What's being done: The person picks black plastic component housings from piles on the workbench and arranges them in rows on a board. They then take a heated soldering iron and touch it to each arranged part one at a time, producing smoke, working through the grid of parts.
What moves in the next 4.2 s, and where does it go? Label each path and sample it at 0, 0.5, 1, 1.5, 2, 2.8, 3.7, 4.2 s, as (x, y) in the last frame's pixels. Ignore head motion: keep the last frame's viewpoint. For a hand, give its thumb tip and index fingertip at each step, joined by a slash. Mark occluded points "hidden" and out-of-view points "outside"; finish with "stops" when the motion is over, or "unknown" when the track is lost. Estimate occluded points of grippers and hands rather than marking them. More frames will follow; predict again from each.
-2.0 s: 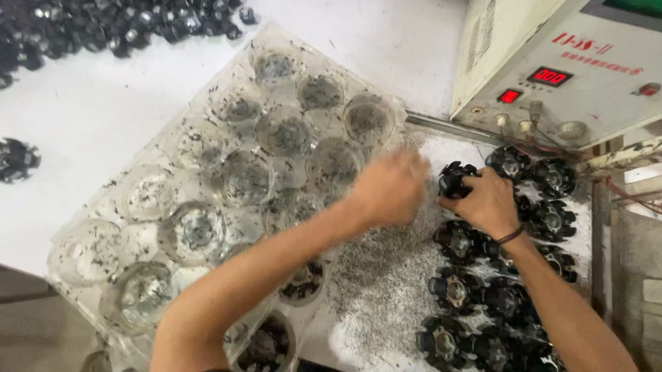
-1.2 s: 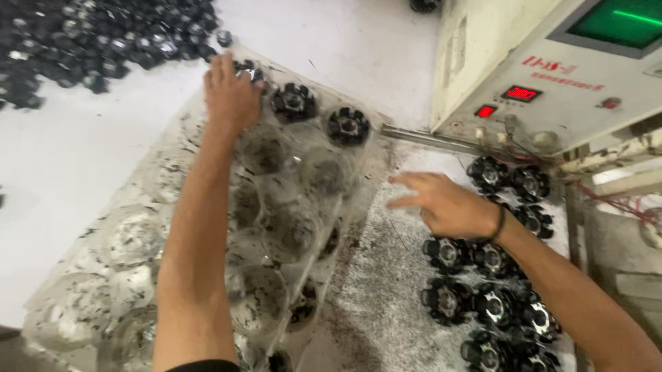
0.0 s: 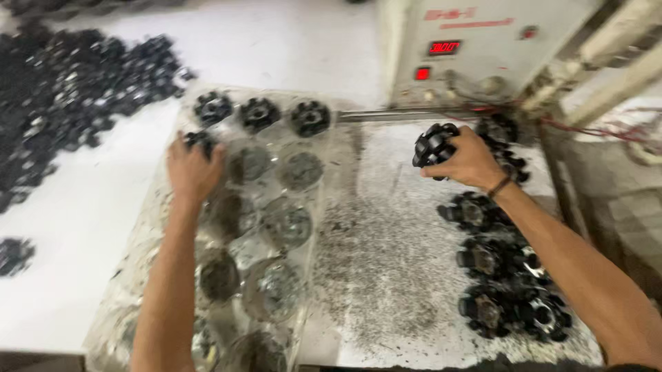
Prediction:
black ring-shaped stator: (199, 145) (197, 154) (193, 157) stops
black ring-shaped stator: (434, 148) (256, 156) (246, 163) stops
black ring-shaped stator: (431, 142) (364, 154) (299, 166) stops
black ring-shaped stator: hidden hidden hidden (468, 210) (362, 210) (177, 209) stops
black ring-shaped stator: hidden (483, 134) (483, 134) (501, 137) (520, 193) (286, 213) (288, 223) (288, 223)
black ring-shaped stator: hidden hidden hidden (474, 257) (467, 261) (155, 238) (154, 269) (154, 269)
black ring-shaped stator: hidden hidden hidden (484, 310) (484, 310) (484, 310) (484, 310) (243, 249)
black ring-shaped stator: hidden hidden hidden (539, 313) (539, 313) (539, 313) (539, 313) (533, 300)
left hand: (230, 133)/(202, 135) (220, 149)/(201, 143) (270, 195)/(251, 151) (440, 230)/(463, 216) (447, 295)/(456, 265) (209, 237)/(168, 230) (435, 332)/(442, 280) (271, 265)/(243, 257)
right hand: (413, 177)/(431, 153) (256, 198)/(264, 151) (311, 202)/(289, 193) (468, 136)/(494, 121) (485, 209)/(513, 195) (290, 251)/(293, 216) (508, 273)/(512, 231) (521, 317)/(540, 265)

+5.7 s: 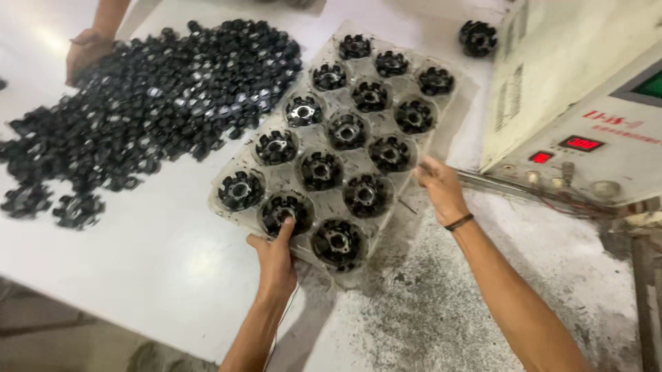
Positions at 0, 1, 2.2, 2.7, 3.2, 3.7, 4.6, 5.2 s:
clear plastic tray: (343, 145) (381, 46) stops
heap of small black housings: hidden (200, 149) (245, 163) (360, 239) (512, 284) (543, 275) (588, 285) (588, 285)
left hand: (292, 220)/(267, 224) (212, 129)/(182, 115) (244, 123)/(212, 96) (348, 185)/(323, 157) (435, 191)/(427, 167) (514, 213)/(493, 189) (491, 232)/(518, 207) (457, 259)/(468, 242)
right hand: (405, 158)/(405, 147) (385, 194)/(393, 168) (218, 137)/(216, 98) (333, 197)/(325, 160) outside/(384, 325) (484, 359)/(470, 337) (490, 256)/(489, 238) (480, 271)/(485, 255)

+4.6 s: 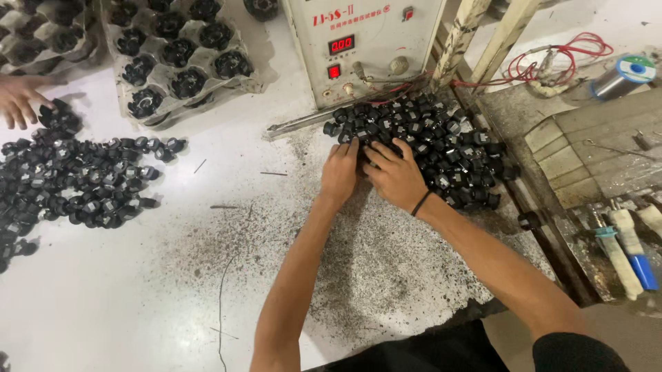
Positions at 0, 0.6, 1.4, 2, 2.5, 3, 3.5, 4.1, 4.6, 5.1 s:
small black housing: hidden hidden (352, 201) hidden hidden hidden (339, 206) stops
small black housing: hidden hidden (371, 219) (348, 216) (338, 215) hidden hidden (342, 217) stops
small black housing: hidden hidden hidden hidden (365, 244) (345, 227) stops
left hand: (356, 151)/(360, 119) (348, 188)/(348, 169) (360, 214)/(367, 187) (353, 234)/(355, 196) (344, 228)/(350, 195) (349, 244)/(351, 191) (348, 244)/(348, 196) (348, 254)/(349, 246) (358, 275)/(359, 263) (357, 269)/(357, 260)
right hand: (360, 171)/(350, 157) (363, 187)/(358, 172) (369, 225)/(379, 221) (398, 220)/(388, 207) (366, 253)/(368, 244) (364, 180)/(365, 177) (385, 197)/(381, 178) (374, 241)/(378, 235) (394, 219)/(389, 209) (397, 243)/(387, 227)

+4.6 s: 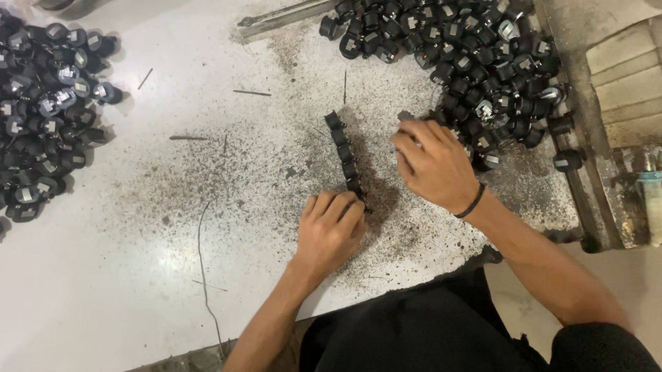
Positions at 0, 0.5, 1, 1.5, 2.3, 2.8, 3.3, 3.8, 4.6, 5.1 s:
small black housing: hidden (397, 173) (361, 221) stops
small black housing: hidden hidden hidden hidden (408, 214) (375, 253) stops
small black housing: hidden hidden hidden hidden hidden hidden (388, 146) (360, 118) (359, 114) (359, 111)
left hand: (357, 217)/(361, 206) (358, 212)/(358, 203) (353, 212)/(353, 207) (357, 233)/(362, 224) (362, 255)/(364, 239) (369, 261)/(372, 254) (338, 118)/(337, 106) (337, 127)/(340, 105) (364, 119)/(369, 99) (367, 139)/(379, 113)
right hand: (401, 154)/(398, 141) (402, 182)/(393, 162) (422, 147)/(417, 128) (371, 255)/(380, 248) (412, 229)/(412, 218) (438, 150)/(448, 129) (391, 160)/(393, 140) (365, 103)/(373, 109) (372, 95)/(372, 84) (385, 162)/(391, 159)

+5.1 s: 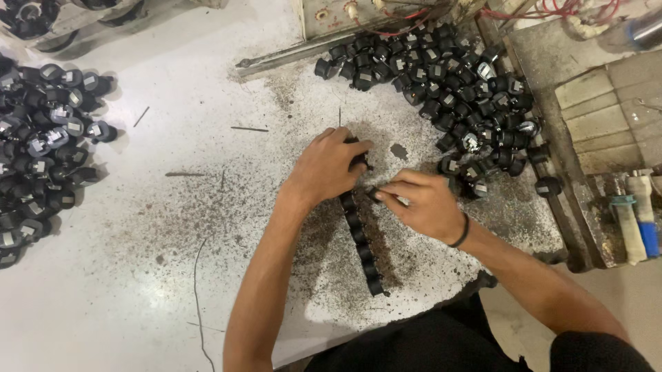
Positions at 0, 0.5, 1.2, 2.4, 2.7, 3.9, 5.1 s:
small black housing: (374, 194) (362, 174) hidden hidden hidden (360, 176) (360, 176)
left hand: (360, 169)/(371, 145) (363, 187)/(365, 152) (359, 186)/(365, 146) (369, 204)/(371, 141) (371, 220)/(371, 138) (370, 237)/(376, 229) (384, 268)/(388, 260)
right hand: (379, 191)/(384, 188) (369, 106)/(365, 95) (393, 167)/(392, 152) (448, 176)/(441, 160) (399, 232)/(397, 224) (448, 189)/(458, 179) (434, 285)/(416, 258)

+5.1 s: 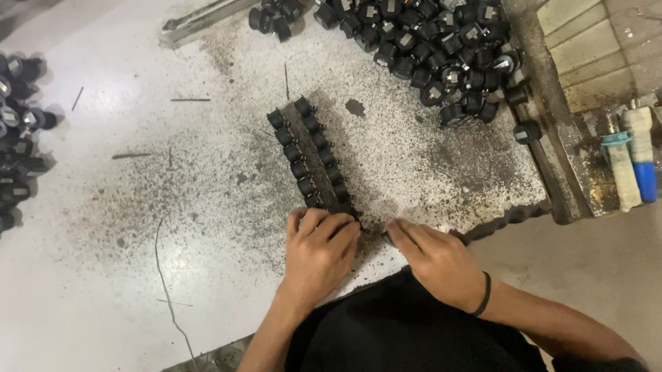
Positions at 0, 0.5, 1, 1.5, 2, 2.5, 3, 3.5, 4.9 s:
small black housing: hidden hidden hidden hidden (405, 109) (335, 98) hidden hidden (335, 92)
small black housing: hidden hidden hidden hidden hidden hidden (367, 112) (339, 109) (348, 120)
left hand: (354, 234)/(356, 225) (351, 239)/(356, 226) (360, 254)/(362, 241) (365, 254)/(362, 238) (311, 108)/(314, 92) (320, 103)/(319, 84) (337, 102)/(340, 86) (340, 122)/(348, 78) (346, 139)/(354, 100)
right hand: (411, 247)/(389, 220) (393, 241)/(394, 233) (437, 139)/(436, 116) (421, 151)/(420, 118) (423, 117)/(412, 99) (363, 51)/(345, 25) (386, 121)/(377, 115) (359, 77)/(343, 62) (383, 116)/(387, 91)

